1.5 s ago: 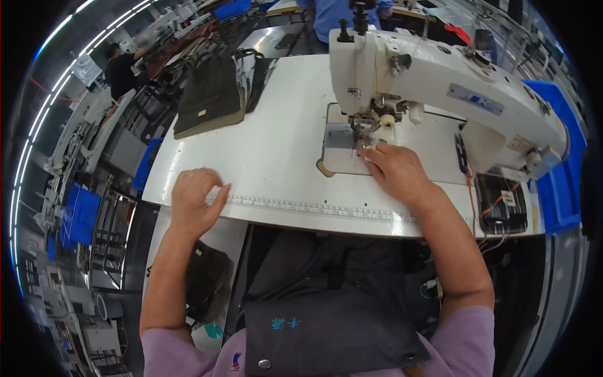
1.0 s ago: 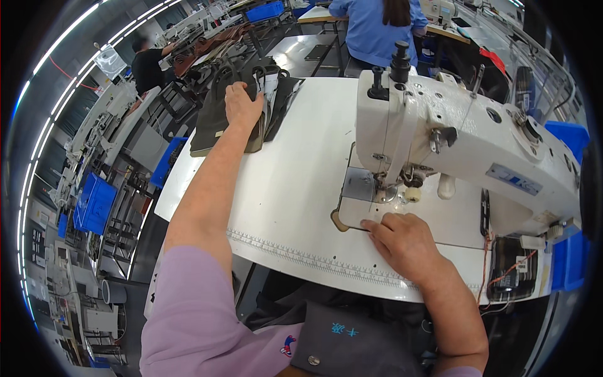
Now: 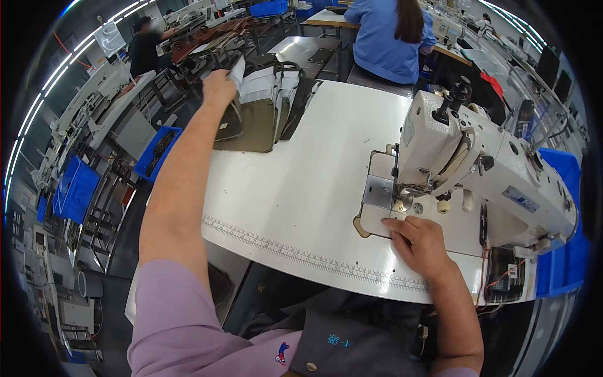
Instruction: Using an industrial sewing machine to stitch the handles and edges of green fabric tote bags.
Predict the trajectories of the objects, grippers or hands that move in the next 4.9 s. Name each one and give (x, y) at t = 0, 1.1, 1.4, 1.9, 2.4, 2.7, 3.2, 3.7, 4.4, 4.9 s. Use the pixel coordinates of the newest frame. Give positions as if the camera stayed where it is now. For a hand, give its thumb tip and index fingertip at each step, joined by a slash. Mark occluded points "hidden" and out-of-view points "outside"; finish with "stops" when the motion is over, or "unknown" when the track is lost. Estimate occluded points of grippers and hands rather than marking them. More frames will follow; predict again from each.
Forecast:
dark green tote bag panel with handle and gold label: (224, 106) (226, 145) (176, 133) (309, 257) (309, 234) stops
stack of olive and white bag panels: (253, 115) (253, 115) (253, 115) (253, 115) (228, 139) (240, 136) (242, 127) (221, 121) stops
left hand: (228, 79)/(227, 71) (227, 109)/(220, 118) (155, 77)/(156, 92) (334, 224)/(333, 198) (297, 121)/(287, 92) (296, 111)/(281, 96) (273, 69)/(252, 81) (322, 92)/(319, 65) (307, 104)/(300, 89) (374, 241)/(368, 224)
right hand: (394, 234)/(387, 223) (250, 169)/(251, 143) (244, 173)/(246, 146) (321, 257)/(309, 224) (387, 267)/(391, 235) (392, 265)/(393, 238) (393, 267)/(393, 242) (394, 266)/(393, 243) (396, 260)/(394, 238) (394, 255)/(393, 235)

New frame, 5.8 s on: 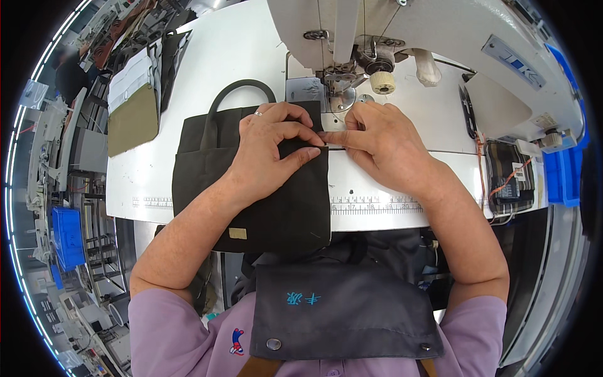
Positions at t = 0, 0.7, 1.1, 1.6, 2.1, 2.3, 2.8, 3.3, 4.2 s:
dark green tote bag panel with handle and gold label: (251, 177) (251, 177) (252, 176) (252, 179) (253, 177) (252, 174) (260, 145) (263, 139) (263, 131)
left hand: (310, 153)/(309, 144) (313, 152)/(307, 144) (312, 146)/(306, 141) (312, 145)/(308, 139) (310, 146)/(308, 136) (314, 178)/(317, 144) (326, 131)/(323, 100) (328, 123)/(325, 94) (329, 120)/(324, 92)
right hand: (350, 143)/(333, 139) (349, 144)/(333, 139) (352, 142)/(338, 134) (352, 143)/(337, 139) (348, 151)/(340, 145) (348, 151)/(338, 144) (351, 127)/(343, 109) (352, 129)/(346, 105) (387, 70)/(382, 81)

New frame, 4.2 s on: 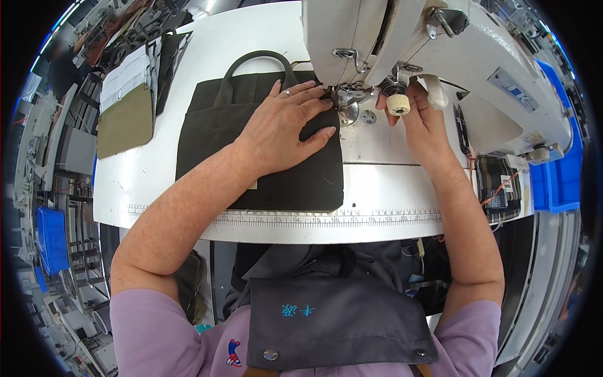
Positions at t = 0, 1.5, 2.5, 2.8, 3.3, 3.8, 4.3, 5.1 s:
dark green tote bag panel with handle and gold label: (259, 141) (263, 152) (262, 145) (259, 139) (256, 132) (251, 127) stops
black thread snips: (462, 130) (462, 130) (462, 130) (462, 130) (462, 130) (457, 126) (453, 121) (340, 126)
left hand: (327, 133)/(323, 105) (330, 142)/(323, 110) (324, 133)/(322, 103) (323, 131)/(322, 102) (315, 112)/(314, 97) (320, 126)/(309, 118) (313, 122)/(307, 119) (313, 123)/(310, 124)
right hand: (389, 87)/(381, 97) (350, 131)/(347, 119) (354, 131)/(345, 114) (352, 133)/(347, 112) (395, 106)/(401, 92) (444, 121)/(449, 117) (458, 129)/(454, 125) (347, 134)/(342, 128)

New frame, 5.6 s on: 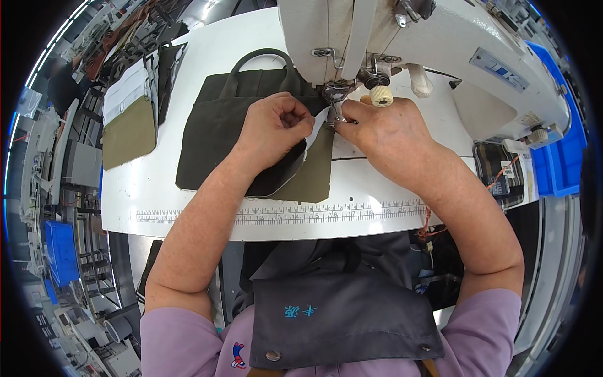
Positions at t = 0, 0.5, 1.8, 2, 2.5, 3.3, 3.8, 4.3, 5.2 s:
dark green tote bag panel with handle and gold label: (251, 135) (253, 135) (262, 133) (259, 134) (261, 134) (262, 135) (259, 140) (254, 139) (254, 122)
black thread snips: (345, 121) (353, 122) (354, 121) (354, 119) (354, 119) (347, 129) (357, 157) (358, 149) (373, 134)
left hand: (309, 125)/(306, 125) (324, 144)/(318, 127) (317, 144)/(312, 129) (323, 136)/(312, 127) (305, 139)/(316, 125) (320, 156)/(321, 130) (327, 194)/(327, 139) (319, 191)/(325, 137) (322, 167)/(325, 116)
right hand: (360, 137)/(356, 132) (358, 136)/(350, 129) (358, 136)/(354, 132) (357, 137)/(353, 131) (357, 136)/(352, 131) (352, 132)/(351, 126) (355, 153)/(341, 138) (355, 150)/(338, 130) (363, 132)/(350, 108)

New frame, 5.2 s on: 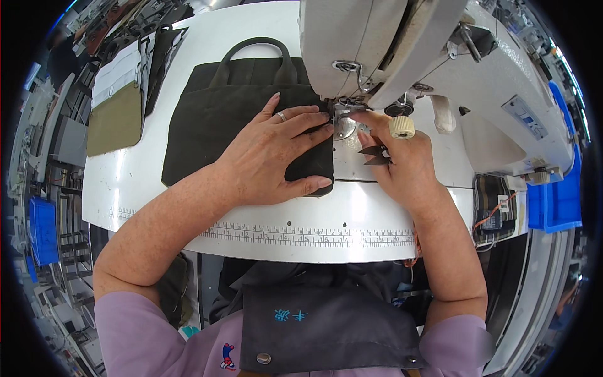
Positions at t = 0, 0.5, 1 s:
black thread snips: (377, 156) (366, 154) (390, 124)
left hand: (317, 183)/(327, 128) (323, 186)/(327, 127) (307, 192)/(313, 173)
right hand: (365, 150)/(355, 124) (363, 154)/(349, 131) (379, 135)/(387, 111)

